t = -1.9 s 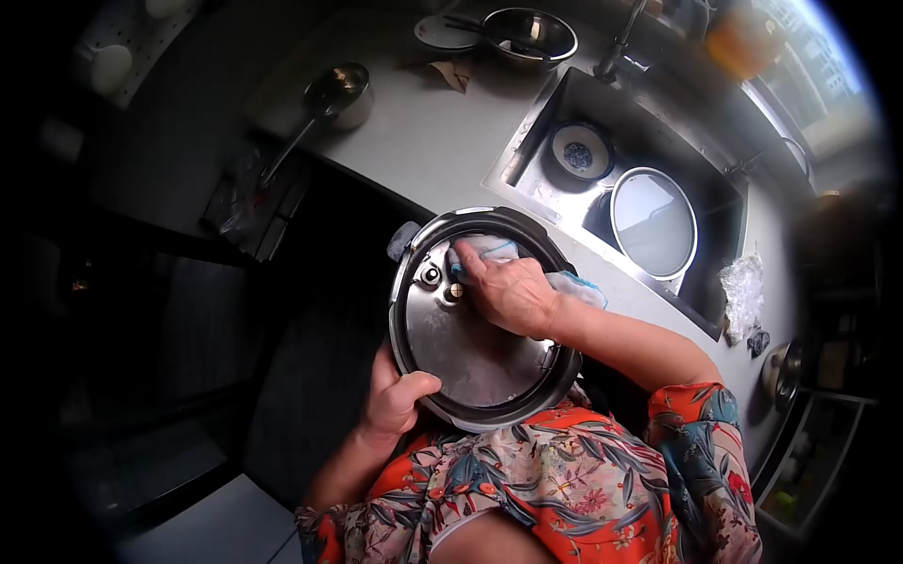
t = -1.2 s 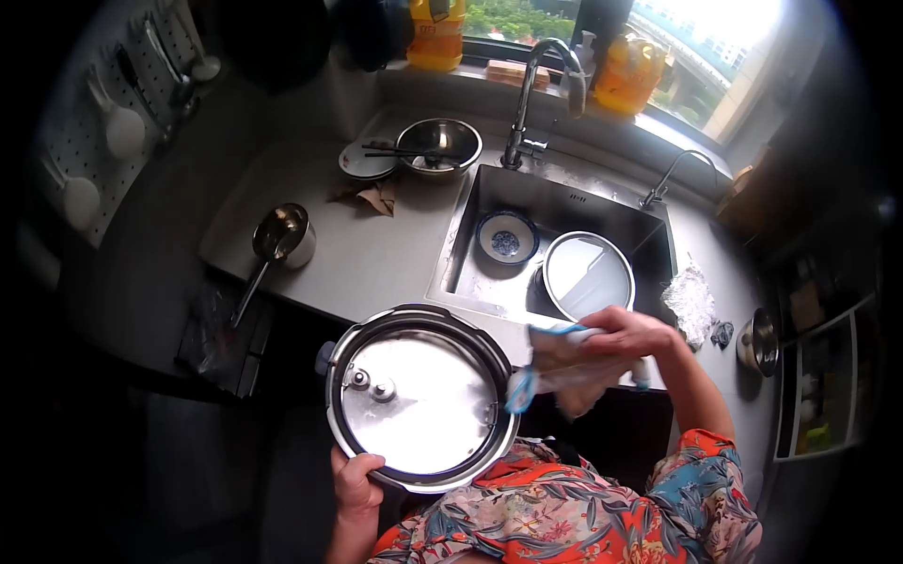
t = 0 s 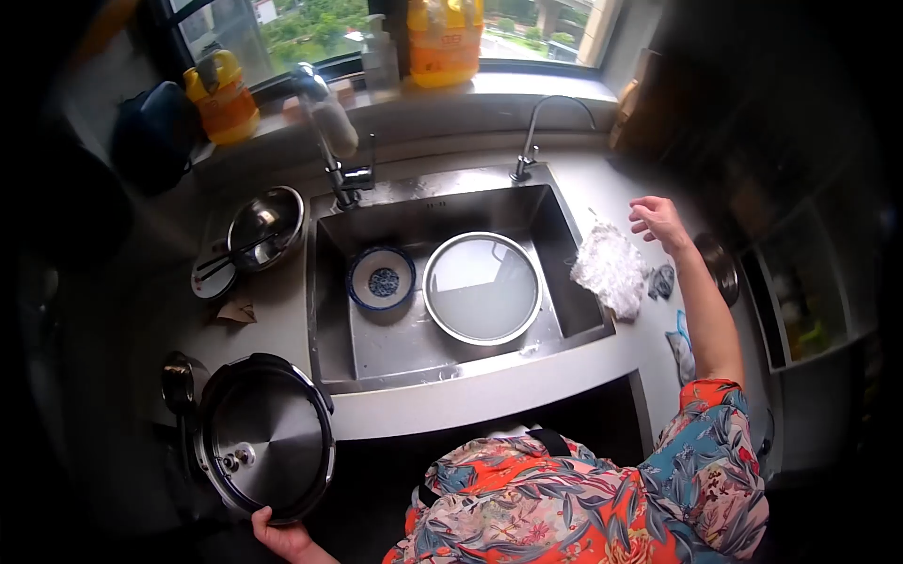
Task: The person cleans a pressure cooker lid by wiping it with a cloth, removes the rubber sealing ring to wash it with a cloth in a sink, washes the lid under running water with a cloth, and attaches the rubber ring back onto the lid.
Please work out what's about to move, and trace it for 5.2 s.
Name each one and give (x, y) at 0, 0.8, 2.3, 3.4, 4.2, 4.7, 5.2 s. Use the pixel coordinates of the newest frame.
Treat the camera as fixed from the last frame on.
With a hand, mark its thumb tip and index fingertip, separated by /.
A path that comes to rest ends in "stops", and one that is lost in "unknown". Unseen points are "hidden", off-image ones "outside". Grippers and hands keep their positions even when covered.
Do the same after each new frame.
steel pressure cooker lid: (265, 439) (286, 472) (284, 490) (295, 479) (329, 457) stops
black rubber sealing ring: (265, 440) (286, 473) (284, 490) (295, 479) (329, 457) stops
small white wiping cloth: hidden outside (311, 430) (296, 435) (307, 440) (335, 420) (342, 419)
left hand: (261, 509)/(258, 488) (295, 548)/(299, 543) (290, 534)/(276, 504) (295, 522)/(284, 489) (307, 495)/(308, 477) stops
right hand: (634, 208)/(630, 206) (462, 5)/(464, 4) (322, 438)/(316, 429) (305, 438)/(294, 426) (314, 446)/(306, 440) (328, 411)/(333, 405) (337, 407)/(338, 403)

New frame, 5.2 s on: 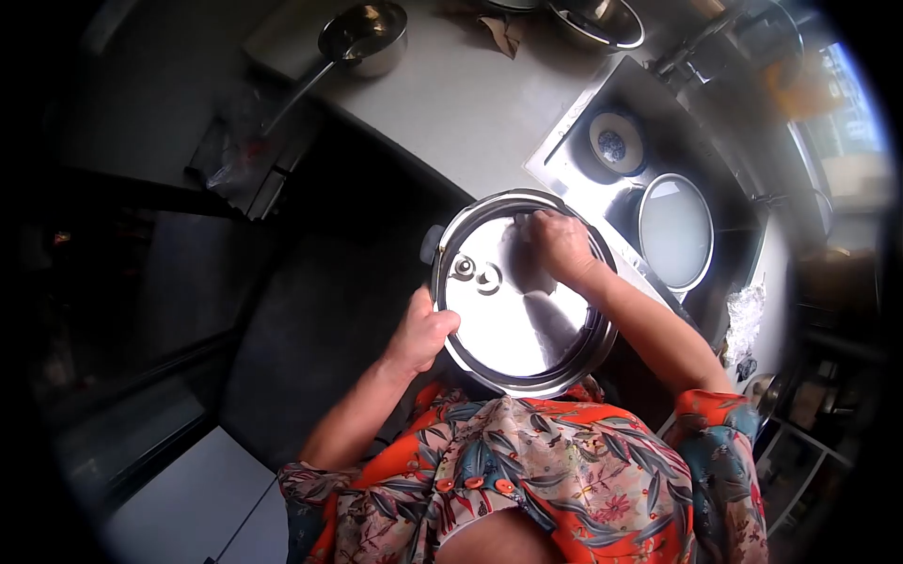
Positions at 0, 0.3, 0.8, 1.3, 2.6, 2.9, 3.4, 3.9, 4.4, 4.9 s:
steel pressure cooker lid: (523, 293) (529, 296) (532, 294) (534, 295) (545, 288) stops
black rubber sealing ring: (523, 293) (529, 296) (532, 294) (534, 295) (545, 288) stops
small white wiping cloth: (528, 247) (537, 257) (540, 260) (528, 265) (599, 257) (647, 234) (671, 220) (691, 225) (693, 218) (687, 222)
left hand: (456, 318)/(475, 291) (465, 328)/(483, 291) (472, 320)/(476, 304) (473, 320)/(478, 306) (480, 330)/(487, 289) stops
right hand: (536, 232)/(535, 228) (535, 234)/(547, 233) (539, 225)/(551, 238) (518, 225)/(533, 238) (622, 248)/(613, 245) (681, 236)/(656, 218) (671, 228)/(675, 214) (718, 214)/(701, 210) (686, 216)/(688, 218) (694, 209)/(693, 212)

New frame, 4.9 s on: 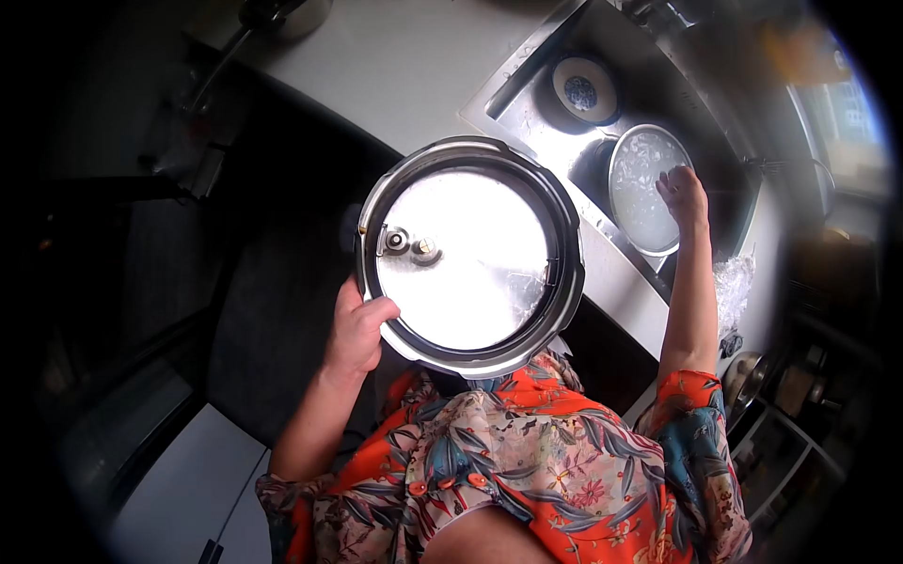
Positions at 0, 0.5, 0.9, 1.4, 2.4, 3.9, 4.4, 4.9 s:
steel pressure cooker lid: (468, 257) (466, 255) (463, 254) (464, 255) (461, 259) (470, 263) (475, 257) (465, 280)
black rubber sealing ring: (468, 257) (466, 255) (463, 254) (464, 255) (461, 259) (470, 263) (475, 257) (465, 280)
small white wiping cloth: (666, 180) (665, 184) (659, 174) (441, 194) (477, 192) (485, 192) (486, 187) (395, 236)
left hand: (394, 306)/(397, 267) (395, 307)/(400, 268) (400, 302)/(401, 262) (398, 291)/(410, 270) (395, 291)/(410, 279) (404, 276)/(418, 269) (417, 195)/(426, 181) (376, 261)/(397, 239)
right hand: (674, 166)/(673, 170) (663, 173)/(658, 187) (662, 163)/(657, 170) (444, 215)/(445, 200) (482, 188)/(479, 183) (489, 189)/(488, 184) (491, 185)/(489, 181) (397, 242)/(395, 236)

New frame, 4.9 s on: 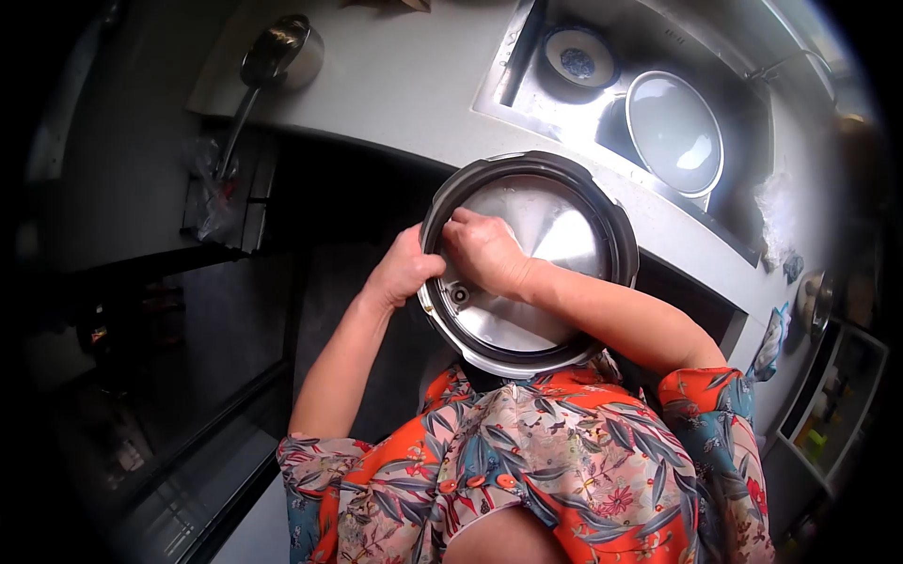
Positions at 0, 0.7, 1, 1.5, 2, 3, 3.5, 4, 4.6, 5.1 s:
steel pressure cooker lid: (528, 264) (555, 270) (555, 271) (546, 270) (555, 269) (552, 267) (553, 266) (551, 267) (551, 270) (523, 227)
black rubber sealing ring: (528, 264) (555, 270) (555, 271) (546, 270) (555, 269) (552, 267) (553, 266) (555, 267) (611, 272) (690, 223)
small white wiping cloth: (451, 240) (526, 211) (492, 242) (542, 183) (530, 187) (572, 274) hidden hidden (545, 142) (545, 142)
left hand: (439, 267)/(454, 242) (481, 294)/(495, 270) (480, 295)/(492, 275) (473, 291)/(479, 266) (480, 293)/(476, 275) (484, 288)/(477, 267) (501, 281)/(483, 261) (515, 282)/(484, 265) (476, 286)/(479, 265) (441, 280)/(445, 245)
right hand: (455, 244)/(452, 240) (522, 216)/(522, 206) (493, 250)/(489, 237) (543, 178)/(541, 175) (529, 175)/(534, 174) (536, 238)/(541, 234) (472, 238)/(485, 258) (491, 251)/(492, 264) (673, 216)/(649, 222) (808, 234)/(792, 236)

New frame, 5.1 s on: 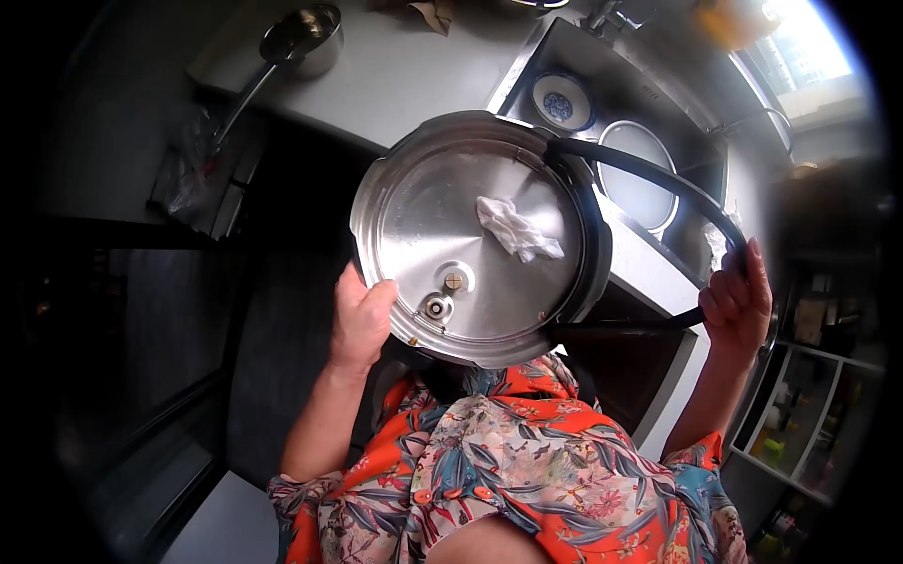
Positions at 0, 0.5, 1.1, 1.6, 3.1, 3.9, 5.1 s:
steel pressure cooker lid: (480, 238) (455, 185) (478, 151) (472, 158) (396, 110) (389, 61) (360, 18)
black rubber sealing ring: (642, 240) (660, 221) (690, 169) (674, 93) (612, 26) (659, 155) (500, 220)
left hand: (393, 285)/(400, 251) (354, 241)/(360, 210) (374, 204)/(378, 172) (374, 205)/(377, 170) (333, 166)/(332, 150) (325, 116)/(307, 103) (431, 180)/(446, 178)
right hand: (755, 247)/(741, 247) (785, 251)/(766, 292) (821, 170)/(813, 177) (772, 46)/(749, 1) outside (687, 185)/(699, 188) (496, 186)/(495, 152)

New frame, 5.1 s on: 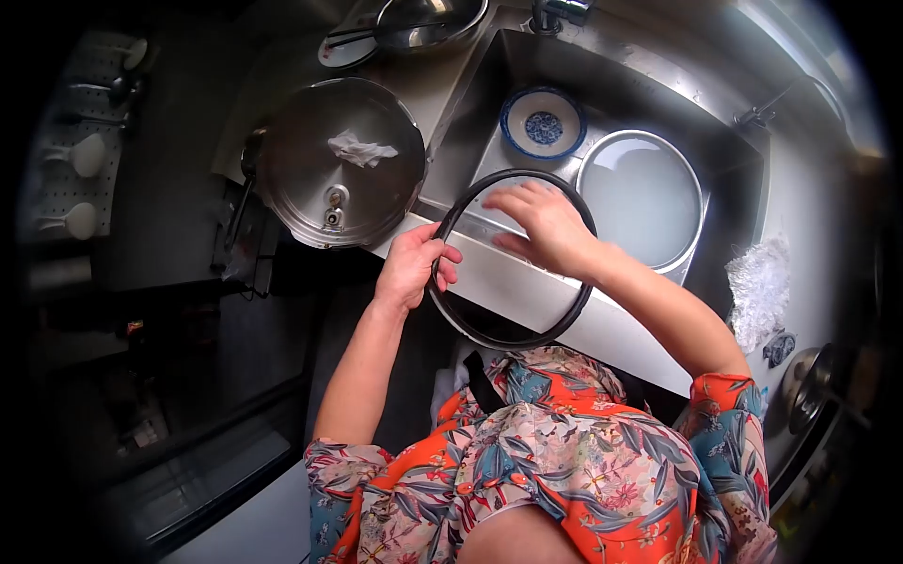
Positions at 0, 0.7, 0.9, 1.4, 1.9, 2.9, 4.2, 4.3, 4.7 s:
black rubber sealing ring: (514, 259) (451, 289) (437, 296) (433, 286) (404, 292) (398, 280) (466, 289) (469, 289) (465, 311)
small white wiping cloth: (361, 148) (361, 148) (365, 127) (340, 252) (339, 261) (350, 286) (476, 301) (478, 299) (546, 235)
left hand: (444, 240)/(458, 232) (393, 243)/(412, 253) (376, 254)/(395, 264) (378, 236)/(391, 247) (365, 247)/(375, 256) (361, 280)/(357, 246) (454, 286)/(455, 259) (460, 277)/(458, 259) (398, 337)/(397, 327)
right hand: (499, 238)/(490, 208) (430, 204)/(430, 208) (404, 133)/(406, 118) (394, 234)/(381, 207) (385, 247)/(396, 230) (407, 267)/(411, 248) (504, 263)/(486, 247) (503, 263)/(484, 245) (543, 218)/(528, 191)

